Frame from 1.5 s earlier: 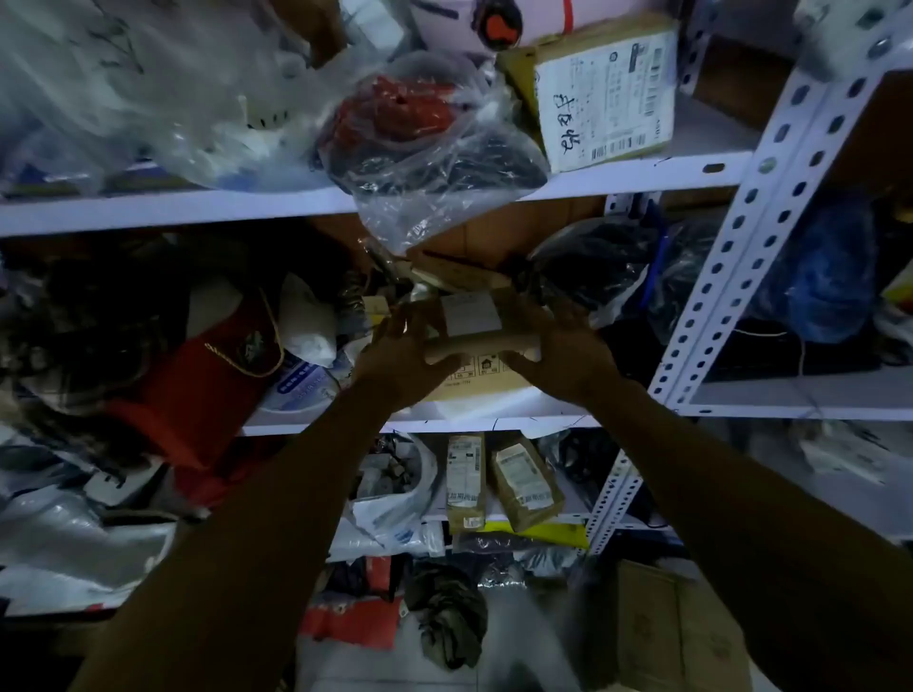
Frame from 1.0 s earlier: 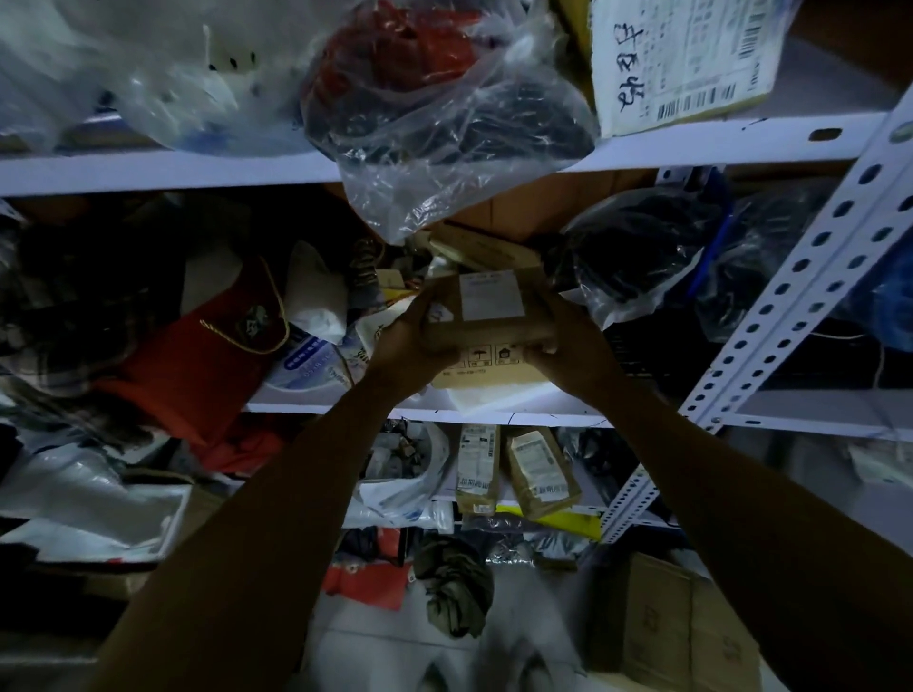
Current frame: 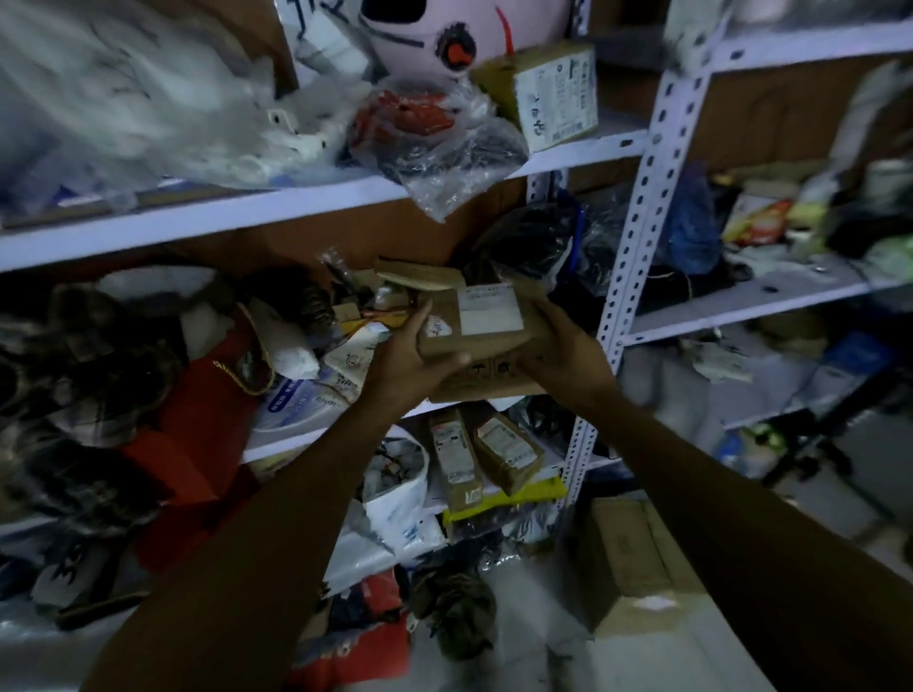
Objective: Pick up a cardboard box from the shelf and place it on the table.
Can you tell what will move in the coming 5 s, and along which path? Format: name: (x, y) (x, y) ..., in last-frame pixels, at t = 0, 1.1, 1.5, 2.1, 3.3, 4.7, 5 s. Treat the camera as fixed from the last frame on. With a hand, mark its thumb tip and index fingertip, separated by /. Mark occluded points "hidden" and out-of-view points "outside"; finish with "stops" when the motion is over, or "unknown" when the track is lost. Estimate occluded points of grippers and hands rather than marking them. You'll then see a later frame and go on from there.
small taped cardboard box: (482, 337) outside hidden hidden hidden hidden hidden
left hand: (467, 355)/(429, 299) outside unknown
right hand: (514, 355)/(541, 291) outside unknown

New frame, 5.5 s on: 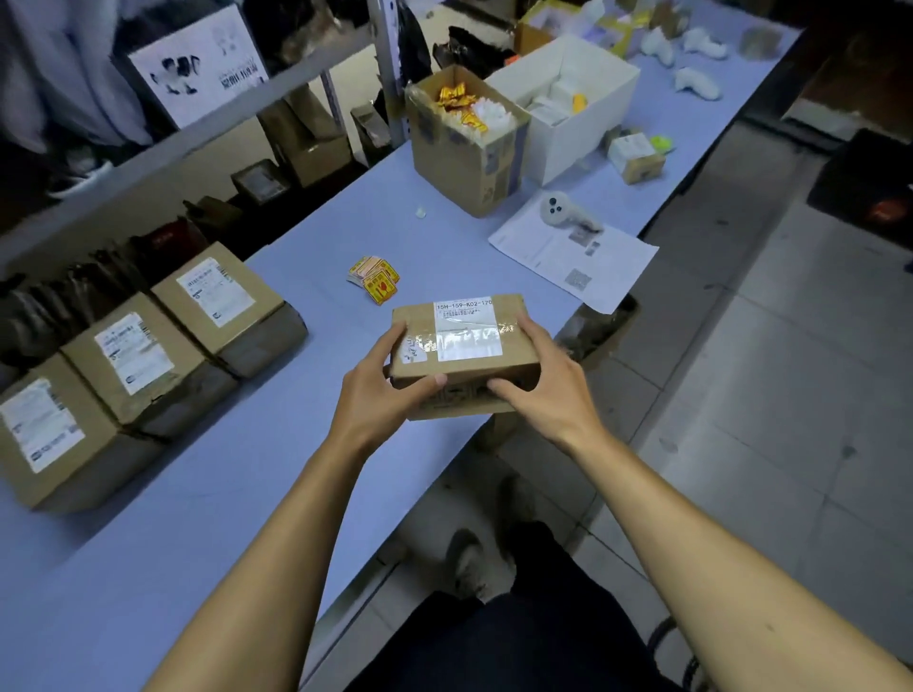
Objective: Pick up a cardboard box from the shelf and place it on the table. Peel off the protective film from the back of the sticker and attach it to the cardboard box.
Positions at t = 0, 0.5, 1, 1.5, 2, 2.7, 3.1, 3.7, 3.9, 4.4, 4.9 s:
small taped cardboard box: (461, 351) (416, 294) (372, 326) (348, 328) (334, 323) (341, 318) (341, 322) (341, 319) (341, 317) (358, 332) (358, 332)
yellow and red fragile sticker: (381, 284) (381, 284) (381, 284) (381, 284) (381, 284) (377, 286) (381, 294) (375, 283) (376, 282) (364, 267) (340, 287)
left hand: (441, 372)/(400, 317) (391, 316)/(355, 294) (372, 360)/(317, 348) (353, 357)/(301, 347) (340, 352)/(289, 343) (377, 315)/(341, 291) (377, 318)/(341, 293) (377, 315)/(342, 291) (376, 312)/(343, 289) (347, 260)/(347, 262) (324, 279)/(325, 271)
right hand: (491, 378)/(521, 312) (447, 287)/(449, 258) (406, 324)/(397, 284) (381, 322)/(370, 279) (365, 318)/(355, 280) (387, 278)/(375, 271) (395, 280)/(379, 273) (379, 271)/(383, 274) (378, 269)/(377, 270) (354, 247)/(350, 243) (353, 256)/(350, 264)

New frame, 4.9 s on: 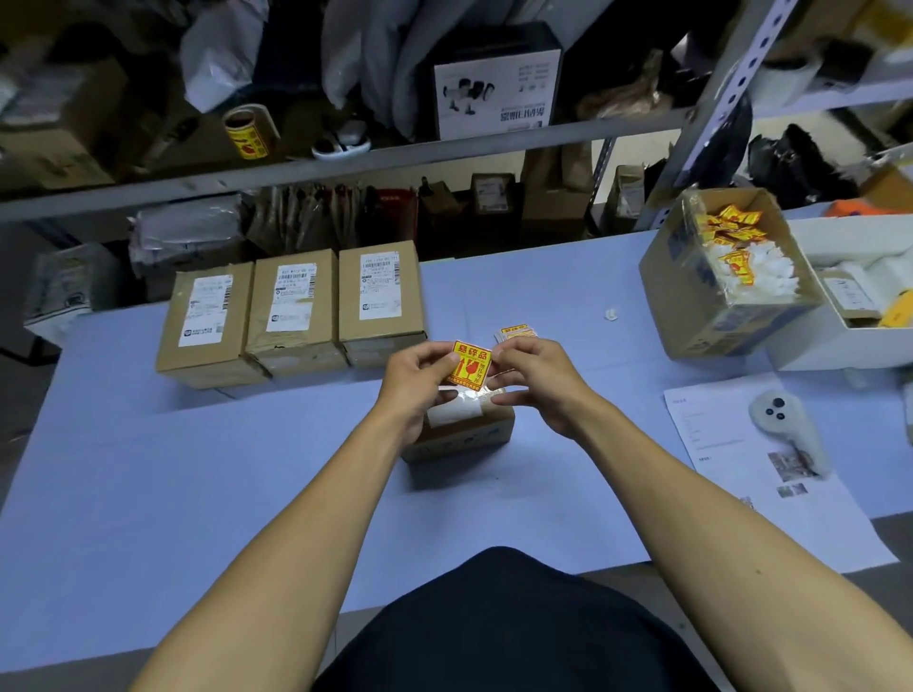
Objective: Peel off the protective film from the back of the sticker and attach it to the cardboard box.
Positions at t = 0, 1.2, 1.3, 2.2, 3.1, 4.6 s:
yellow and red fragile sticker: (469, 365) (477, 347) (475, 346) (477, 368) (479, 376) (470, 366)
left hand: (455, 357)/(462, 349) (465, 362)/(472, 359) (463, 361)/(469, 359) (467, 368)/(476, 365) (469, 370)/(472, 375) (460, 363)/(469, 362)
right hand: (496, 354)/(488, 361) (471, 358)/(466, 366) (469, 357)/(464, 365) (478, 367)/(473, 376) (484, 373)/(474, 380) (472, 362)/(469, 373)

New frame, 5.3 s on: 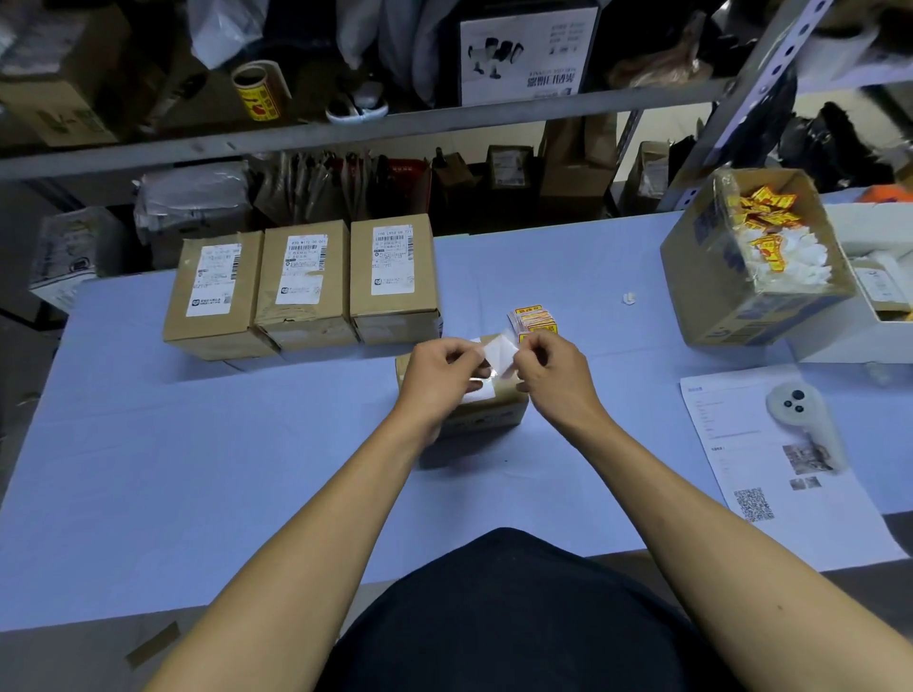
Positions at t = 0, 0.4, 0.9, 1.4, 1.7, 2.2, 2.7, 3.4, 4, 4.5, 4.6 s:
yellow and red fragile sticker: (494, 355) (497, 353) (503, 355) (500, 346) (494, 353) (500, 344) (504, 365) (506, 384) stops
white sticker backing film: (508, 352) (568, 361) (563, 410) (559, 409) stops
left hand: (477, 351)/(489, 359) (467, 353)/(481, 360) (474, 354)/(484, 361) (480, 358)/(492, 357) (484, 349)/(492, 351) (482, 346)/(485, 350) (484, 367)/(487, 367) (486, 380)/(488, 390) (488, 384)/(488, 393) (503, 382)/(473, 345) (504, 384)/(472, 344)
right hand: (522, 354)/(518, 364) (595, 364)/(593, 384) (576, 394)/(570, 400) (497, 361)/(504, 353) (507, 354)/(509, 360) (515, 347)/(519, 347) (520, 366)/(521, 366) (522, 382)/(525, 389) (526, 385)/(528, 394) (504, 368)/(517, 359) (503, 366)/(512, 362)

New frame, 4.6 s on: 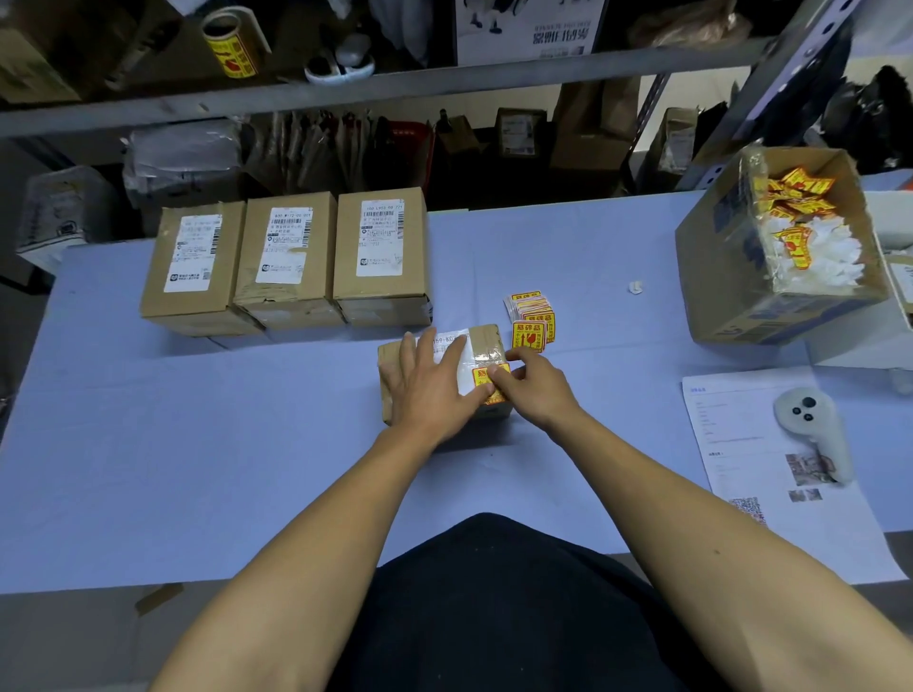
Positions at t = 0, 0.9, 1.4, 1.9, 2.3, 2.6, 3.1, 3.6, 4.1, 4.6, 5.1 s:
small taped cardboard box: (444, 375) (446, 377) (441, 368) (344, 394) (206, 412) (145, 411) (84, 374) (66, 314) (87, 267) stops
yellow and red fragile sticker: (491, 384) (494, 385) (492, 371) (397, 391) (259, 409) (195, 410) (120, 371) (98, 318) (110, 272) (107, 260) (99, 253)
cardboard box with long shipping label: (197, 267) (197, 267) (197, 267) (197, 267) (197, 267) (197, 267) (197, 267) (197, 267) (197, 267) (197, 267) (190, 248)
left hand: (489, 382)/(459, 336) (418, 398)/(380, 350) (412, 393)/(368, 345) (307, 429)/(259, 383) (155, 447)/(112, 402) (85, 443)/(49, 398) (15, 395)/(0, 357) (9, 326)/outside (30, 272)/(15, 239) (27, 266)/(12, 233) (95, 284)/(100, 242)
right hand: (489, 362)/(501, 356) (492, 387)/(499, 361) (492, 375)/(489, 350) (390, 398)/(387, 374) (238, 417)/(243, 389) (164, 418)/(179, 391) (91, 374)/(104, 362) (63, 317)/(81, 307) (78, 276)/(103, 262) (78, 266)/(99, 254) (140, 296)/(149, 258)

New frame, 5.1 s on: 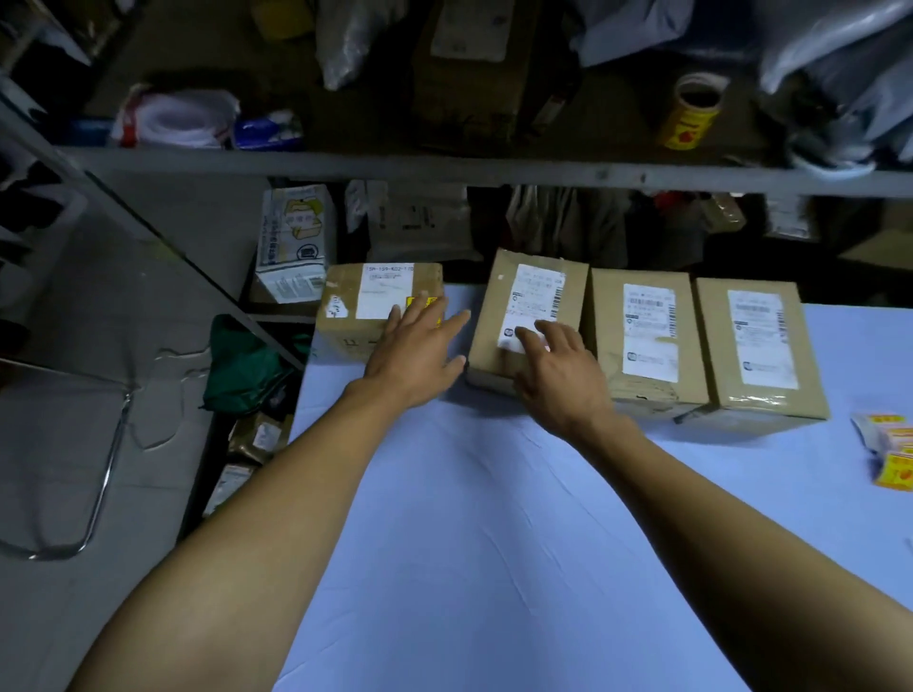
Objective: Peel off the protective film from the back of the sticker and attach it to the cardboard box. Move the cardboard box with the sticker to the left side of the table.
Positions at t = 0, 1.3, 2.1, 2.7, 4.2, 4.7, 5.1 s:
cardboard box with long shipping label: (529, 317) (518, 389) (537, 426) (533, 497) (838, 524) (849, 521) (865, 530)
left hand: (460, 354)/(463, 305) (511, 419)/(468, 365) (521, 480)/(506, 420) (521, 592)/(518, 521) (886, 591)/(858, 520) outside/(863, 517) outside
right hand: (521, 379)/(524, 333) (555, 432)/(587, 389) (572, 499)/(588, 449) (578, 615)/(597, 537) outside outside outside

